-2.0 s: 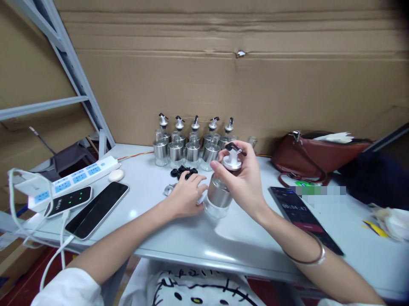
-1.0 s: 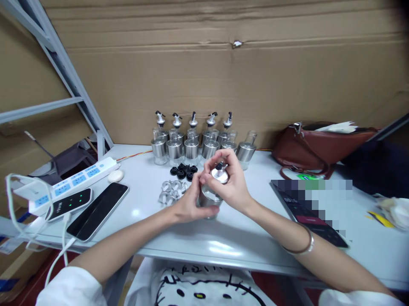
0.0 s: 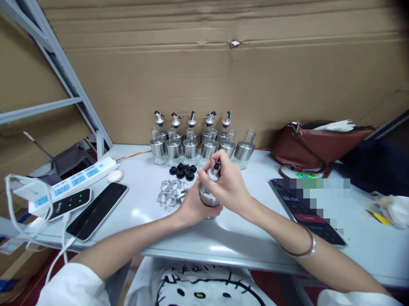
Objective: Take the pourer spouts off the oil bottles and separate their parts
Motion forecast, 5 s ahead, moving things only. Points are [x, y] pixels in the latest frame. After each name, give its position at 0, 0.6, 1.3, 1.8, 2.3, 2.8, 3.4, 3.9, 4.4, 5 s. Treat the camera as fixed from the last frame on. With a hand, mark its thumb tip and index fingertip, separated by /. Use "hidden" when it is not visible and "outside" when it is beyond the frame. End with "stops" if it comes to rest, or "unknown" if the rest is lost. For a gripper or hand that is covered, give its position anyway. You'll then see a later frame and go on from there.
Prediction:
glass oil bottle with steel sleeve: [209, 196] [212, 216] [213, 213] [215, 217] [215, 216] [214, 212] [216, 214] stops
silver pourer spout body: [214, 173] [219, 172] [220, 171] [221, 173] [222, 178] [221, 173] [223, 172] [223, 180] [227, 193] [246, 189]
black spout lever: [217, 166] [223, 165] [228, 164] [225, 157] [228, 163] [231, 159] [230, 157] [234, 169] [231, 199] [244, 193]
left hand: [222, 208]/[216, 176] [214, 237]/[225, 217] [213, 231]/[223, 217] [216, 234]/[227, 217] [216, 238]/[226, 221] [218, 234]/[226, 216] [221, 235]/[228, 217] [219, 239]/[227, 219] [220, 235]/[225, 220] [225, 242]/[229, 212]
right hand: [200, 172]/[212, 168] [205, 187]/[216, 175] [208, 159]/[214, 169] [211, 153]/[213, 166] [207, 160]/[213, 170] [215, 151]/[214, 163] [211, 149]/[211, 162] [209, 164]/[209, 174] [201, 191]/[206, 193] [230, 204]/[227, 207]

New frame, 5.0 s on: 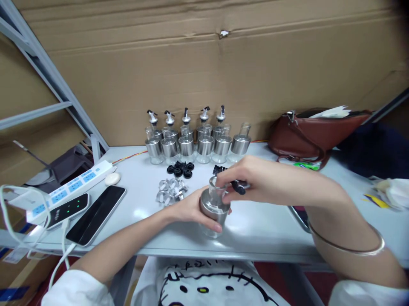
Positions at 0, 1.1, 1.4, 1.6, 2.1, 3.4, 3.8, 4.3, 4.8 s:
glass oil bottle with steel sleeve: [213, 210] [234, 133] stops
silver pourer spout body: [240, 184] [254, 130] [245, 144] [237, 154] [213, 189] [209, 197] stops
black spout lever: [238, 188] [255, 129] [256, 125] [233, 150] [212, 185] [219, 161] [231, 167] [232, 173] [230, 173]
left hand: [223, 237]/[226, 207] [224, 212]/[228, 196] [223, 211]/[227, 196] [223, 210]/[227, 196] [222, 209]/[222, 207] [226, 211]/[216, 207] stops
right hand: [225, 200]/[223, 203] [247, 133]/[245, 133] [244, 124]/[244, 120] [217, 152]/[222, 153] [204, 194]/[207, 188] [221, 163]/[219, 163] [238, 167]/[232, 168] [237, 172]/[228, 166] [237, 173]/[230, 176]

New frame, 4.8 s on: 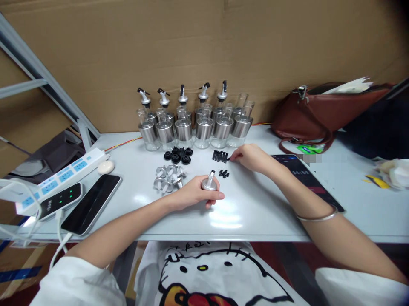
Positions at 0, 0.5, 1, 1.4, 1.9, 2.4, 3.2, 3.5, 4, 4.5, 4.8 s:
small black spout cap: [213, 172] [212, 172] [213, 172] [213, 172] [213, 172] [211, 170] [213, 169] [213, 168] [215, 161] [224, 165] [224, 168]
right hand: [238, 157]/[230, 161] [236, 157]/[228, 158] [240, 157]/[232, 161] [236, 156]/[228, 156] [233, 152]/[227, 156] [209, 169]/[208, 175] [209, 165]/[221, 178] [210, 167]/[216, 176] [215, 161]/[217, 164] [227, 166]/[226, 167] [227, 167]/[222, 170]

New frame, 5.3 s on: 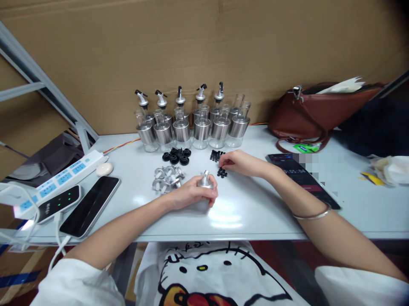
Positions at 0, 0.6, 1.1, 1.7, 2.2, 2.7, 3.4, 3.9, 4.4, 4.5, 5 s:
silver pourer spout body: [205, 182] [205, 181] [206, 185] [207, 199] [206, 183] [207, 171] [221, 150] [206, 164] [186, 180] [185, 182] [185, 186]
black rubber spout stopper: hidden hidden hidden hidden [202, 181] [202, 170] [160, 153] [163, 159] [161, 160] stops
left hand: [218, 196]/[213, 191] [220, 194]/[210, 195] [224, 206]/[206, 197] [224, 212]/[206, 221] [202, 186]/[196, 193] [191, 167]/[193, 170] [152, 155]/[161, 152] [154, 159]/[163, 156] [172, 163]/[167, 165] [175, 168]/[170, 170] [215, 198]/[210, 200]
right hand: [224, 167]/[220, 170] [214, 158]/[217, 164] [201, 185]/[215, 189] [203, 190]/[220, 198] [205, 172]/[221, 186] [203, 163]/[221, 172] [219, 140]/[230, 156] [207, 163]/[213, 170] [201, 184]/[190, 179] [200, 185]/[186, 181] [206, 184]/[195, 177]

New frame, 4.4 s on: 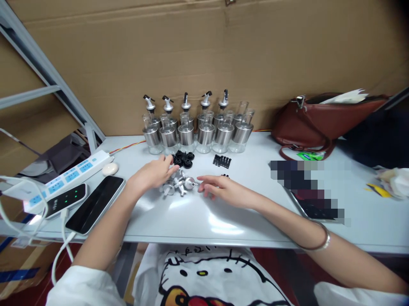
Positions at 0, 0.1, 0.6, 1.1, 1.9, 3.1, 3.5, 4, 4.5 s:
glass oil bottle with steel sleeve: [220, 118] [220, 118] [220, 118] [220, 118] [225, 120] [222, 196] [219, 199] [218, 203] [219, 222]
silver and black pourer spout: [224, 99] [224, 99] [224, 99] [224, 99] [229, 94] [228, 161] [218, 148] [215, 147] [215, 157]
left hand: [176, 166]/[171, 167] [179, 171]/[174, 173] [218, 202]/[213, 204] [244, 242]/[246, 212] [244, 238]/[245, 208] [243, 220]/[232, 185] [237, 214]/[226, 202] [234, 228]/[231, 212] [211, 256]/[239, 232]
right hand: [203, 187]/[193, 182] [203, 188]/[189, 184] [209, 187]/[199, 180] [217, 162]/[212, 162] [229, 91]/[228, 94] [205, 167]/[216, 167] [202, 152]/[224, 164] [199, 155]/[227, 157] [207, 161]/[220, 170]

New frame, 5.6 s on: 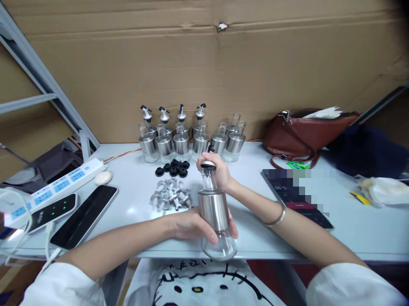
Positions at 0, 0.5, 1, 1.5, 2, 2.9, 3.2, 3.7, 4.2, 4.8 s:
glass oil bottle with steel sleeve: [215, 217] [213, 218] [215, 216] [217, 221] [218, 216] [218, 133] stops
silver and black pourer spout: [208, 162] [209, 160] [207, 158] [232, 162] [230, 169] [235, 126] [228, 131] [227, 131] [226, 132] [252, 126]
left hand: [218, 249]/[231, 223] [217, 254]/[230, 224] [218, 252]/[232, 225] [221, 253]/[235, 229] [222, 242]/[233, 217] [221, 215]/[230, 204] [221, 214]/[231, 205] [222, 215]/[232, 208] stops
right hand: [201, 153]/[206, 170] [200, 148]/[208, 169] [197, 148]/[203, 167] [221, 156]/[221, 172] [212, 167]/[218, 185] [226, 125]/[228, 128] [221, 128]/[223, 130] [223, 131]/[221, 125] [221, 131]/[220, 123] [243, 132]/[243, 129]

